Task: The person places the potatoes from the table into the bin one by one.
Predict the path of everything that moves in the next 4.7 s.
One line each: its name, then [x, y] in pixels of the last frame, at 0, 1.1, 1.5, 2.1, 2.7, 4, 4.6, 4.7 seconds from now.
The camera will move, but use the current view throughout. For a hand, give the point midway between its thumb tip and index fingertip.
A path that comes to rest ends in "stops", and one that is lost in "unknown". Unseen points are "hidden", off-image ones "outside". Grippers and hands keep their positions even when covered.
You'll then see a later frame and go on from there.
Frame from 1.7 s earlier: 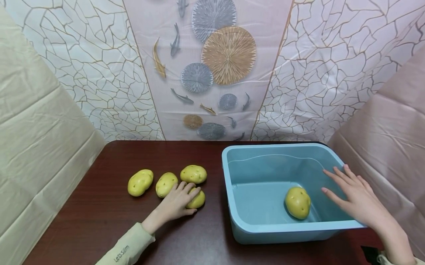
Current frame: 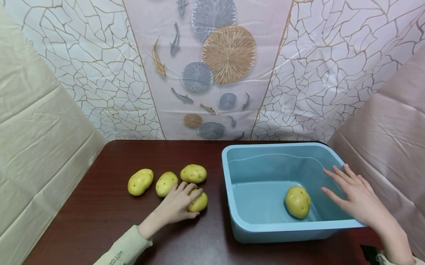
large oval yellow potato: [196, 200] [199, 200] [201, 199] [202, 196] [204, 189] [221, 184] [234, 181] [236, 181]
left hand: [205, 200] [209, 199] [212, 198] [213, 195] [215, 189] [233, 186] [245, 184] [247, 184]

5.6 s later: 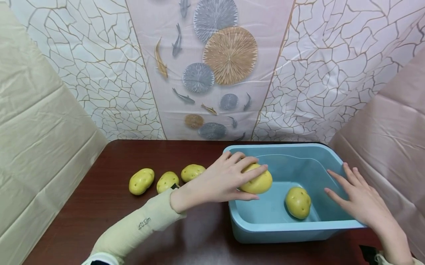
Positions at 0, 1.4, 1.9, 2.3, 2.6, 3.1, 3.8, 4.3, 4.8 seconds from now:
large oval yellow potato: [256, 179] [272, 171] [273, 169] [273, 165] [273, 163] [276, 163] [276, 164] [277, 168] [266, 202]
left hand: [265, 183] [280, 176] [282, 173] [282, 169] [281, 166] [284, 166] [284, 168] [286, 171] [288, 170]

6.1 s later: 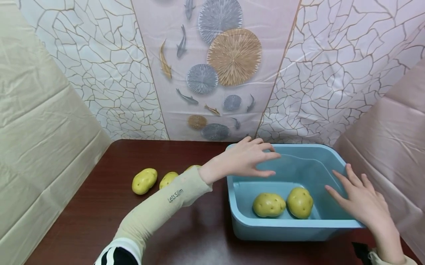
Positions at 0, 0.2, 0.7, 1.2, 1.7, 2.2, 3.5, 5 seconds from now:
left hand: [280, 166] [278, 165] [268, 164] [258, 166] [249, 169] [240, 172] [224, 172] [210, 173]

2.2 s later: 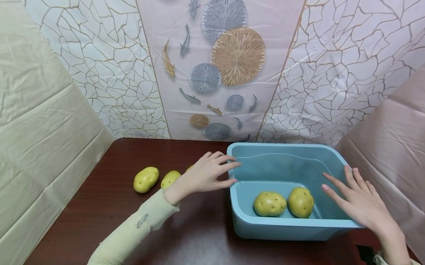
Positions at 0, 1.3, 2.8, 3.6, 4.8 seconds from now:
left hand: [242, 172] [226, 172] [212, 173] [211, 168] [214, 172]

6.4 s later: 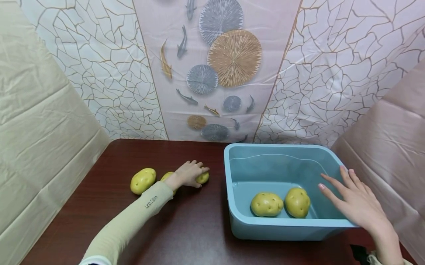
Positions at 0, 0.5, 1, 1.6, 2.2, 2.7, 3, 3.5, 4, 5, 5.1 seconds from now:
yellow potato: [198, 175] [198, 175] [198, 175] [197, 176] [196, 173] [196, 174] [196, 174] [197, 173] [197, 169] [205, 166] [207, 166]
left hand: [210, 177] [209, 177] [209, 177] [208, 178] [207, 173] [207, 175] [207, 175] [209, 173] [208, 170] [218, 166] [219, 166]

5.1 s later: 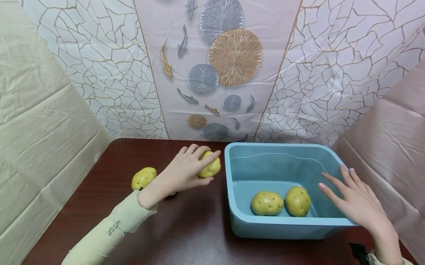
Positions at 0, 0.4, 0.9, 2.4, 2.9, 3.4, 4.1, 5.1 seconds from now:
yellow potato: [208, 165] [213, 163] [221, 164] [249, 166] [258, 167] [263, 169] [268, 171] [268, 169]
left hand: [220, 165] [225, 164] [233, 165] [260, 169] [269, 170] [273, 171] [277, 174] [278, 174]

